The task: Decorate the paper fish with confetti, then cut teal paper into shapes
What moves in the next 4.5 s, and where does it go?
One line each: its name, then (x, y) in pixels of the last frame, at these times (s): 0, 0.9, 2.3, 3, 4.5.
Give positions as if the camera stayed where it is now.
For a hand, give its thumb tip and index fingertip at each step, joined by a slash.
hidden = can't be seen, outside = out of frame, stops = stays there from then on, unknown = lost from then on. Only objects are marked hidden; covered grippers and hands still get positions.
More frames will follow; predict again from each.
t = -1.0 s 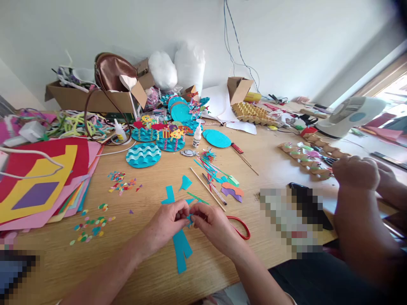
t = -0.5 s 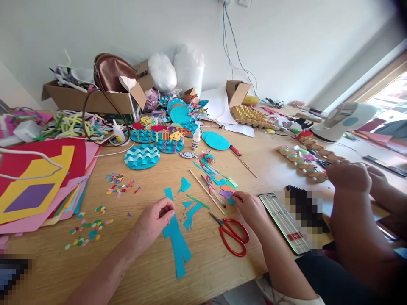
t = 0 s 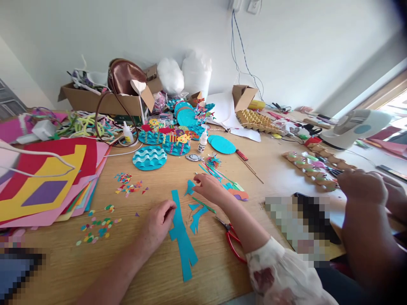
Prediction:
red-handled scissors: (233, 237) hidden (225, 212) (191, 182) (191, 179)
pointed teal paper piece: (190, 187) (189, 196) (186, 202) (205, 224) (212, 232)
left hand: (174, 210)/(177, 212) (187, 205)/(186, 205) (183, 208)/(179, 212) (197, 229)/(202, 228) (185, 199)/(186, 187)
right hand: (195, 189)/(194, 183) (185, 201)/(192, 207) (208, 212)/(213, 209) (195, 184)/(192, 180) (192, 181)/(191, 177)

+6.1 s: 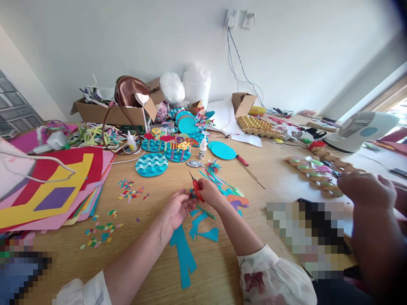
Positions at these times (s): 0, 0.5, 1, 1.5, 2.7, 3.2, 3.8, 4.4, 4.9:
red-handled scissors: (196, 188) (203, 184) (195, 191) (195, 198) (200, 228) stops
small teal paper scrap: (193, 194) (195, 188) (182, 197) (177, 198) (178, 200) (181, 200) (183, 201) (186, 206) (186, 207)
left hand: (192, 197)/(188, 189) (191, 195)/(191, 185) (186, 195)/(182, 198) (179, 196)/(175, 199) (186, 202)/(186, 205) (189, 203)/(188, 205) (190, 205)/(190, 207) (192, 210)/(192, 212) (191, 212)/(193, 213)
right hand: (195, 194)/(195, 190) (195, 187)/(199, 183) (185, 194)/(190, 190) (182, 203)/(191, 197) (186, 217)/(195, 228) (188, 216)/(196, 227) (188, 217)/(196, 230) stops

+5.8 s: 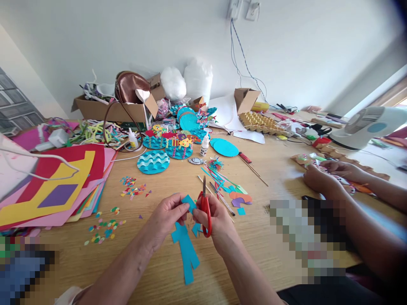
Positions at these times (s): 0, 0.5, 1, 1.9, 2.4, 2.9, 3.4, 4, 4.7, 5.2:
red-handled scissors: (205, 208) (204, 203) (200, 203) (200, 228) (199, 226) (200, 225) (200, 225) (199, 221) stops
small teal paper scrap: (189, 204) (181, 198) (185, 200) (179, 190) (182, 192) (183, 193) (184, 195) (185, 195) (183, 191) (182, 192)
left hand: (192, 205)/(191, 211) (180, 201)/(182, 200) (177, 207)/(180, 194) (182, 192)/(183, 194) (186, 195)/(186, 197) (187, 196)/(188, 198) (187, 198)/(188, 199) (188, 199)/(188, 201) (187, 193)/(187, 195) (186, 194)/(187, 195)
right hand: (192, 212)/(200, 207) (192, 202)/(196, 204) (186, 207)/(194, 202) (188, 219)/(194, 229) (189, 215)/(193, 226) (190, 213)/(196, 227) (189, 213)/(195, 226) stops

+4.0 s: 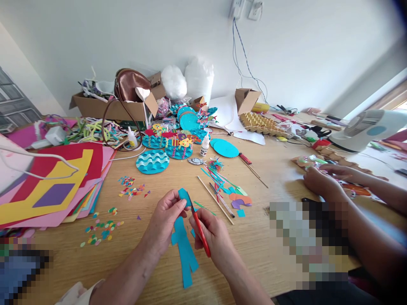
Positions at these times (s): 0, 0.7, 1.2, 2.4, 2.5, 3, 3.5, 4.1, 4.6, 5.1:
red-handled scissors: (198, 224) (200, 219) (195, 218) (196, 219) (197, 220) (201, 200) (195, 199) (188, 230) (196, 218) (212, 207)
left hand: (188, 201)/(187, 203) (187, 194)/(187, 197) (186, 196)/(187, 197) (188, 199)/(188, 200) (187, 198)/(187, 200) (192, 207)/(188, 208) (186, 201)/(185, 206) (179, 197)/(179, 200) (186, 196)/(186, 200) (179, 192)/(178, 196)
right hand: (190, 214)/(196, 228) (190, 213)/(195, 226) (187, 213)/(194, 226) (189, 212)/(194, 224) (188, 212)/(193, 224) (189, 205)/(197, 199) (188, 198)/(196, 194) (186, 216)/(194, 226) (189, 210)/(196, 224) (211, 204)/(216, 214)

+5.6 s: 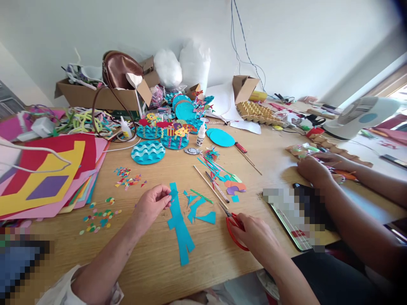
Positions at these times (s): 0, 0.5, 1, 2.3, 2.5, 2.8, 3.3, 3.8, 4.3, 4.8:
red-handled scissors: (233, 226) (236, 237) (242, 236) (242, 236) (242, 236) (242, 236) (242, 236) (242, 236) (235, 230) (238, 209)
pointed teal paper piece: (209, 218) (209, 218) (209, 218) (209, 218) (209, 218) (214, 227) (211, 211) (195, 207) (178, 199) (181, 200)
small teal paper scrap: (173, 194) (180, 203) (178, 204) (235, 198) stops
left hand: (174, 198)/(173, 196) (179, 207)/(179, 207) (175, 206)/(176, 207) (184, 212)/(184, 214) (179, 210)/(179, 213) (177, 211)/(178, 213) (193, 213)/(194, 212) (197, 208)/(194, 212) (183, 199)/(180, 199) (185, 200)/(183, 202)
right hand: (234, 221)/(237, 231) (232, 223)/(230, 224) (217, 221)/(213, 220) (240, 196)/(237, 195) (246, 203)/(242, 205) (222, 233)/(214, 227) (208, 215)/(211, 205) (201, 208)/(203, 202) (247, 240)/(240, 237) (219, 210)/(225, 210)

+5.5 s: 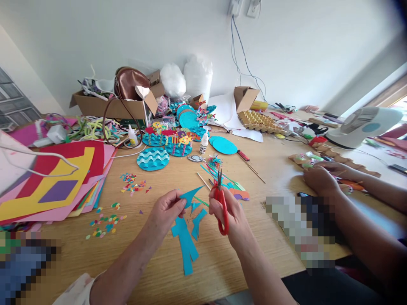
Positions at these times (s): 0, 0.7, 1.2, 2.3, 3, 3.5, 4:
red-handled scissors: (220, 203) (205, 231) (207, 228) (208, 232) (207, 230) (207, 226) (213, 203)
pointed teal paper piece: (189, 197) (191, 195) (193, 198) (192, 202) stops
left hand: (188, 201)/(188, 206) (190, 199)/(193, 204) (192, 201)/(194, 205) (194, 203)/(195, 207) (195, 205)/(197, 210) stops
right hand: (208, 199)/(211, 203) (195, 221)/(199, 233) (197, 216)/(199, 233) (199, 222)/(201, 238) (197, 221)/(201, 238) (198, 219)/(202, 236) (196, 209)/(202, 204)

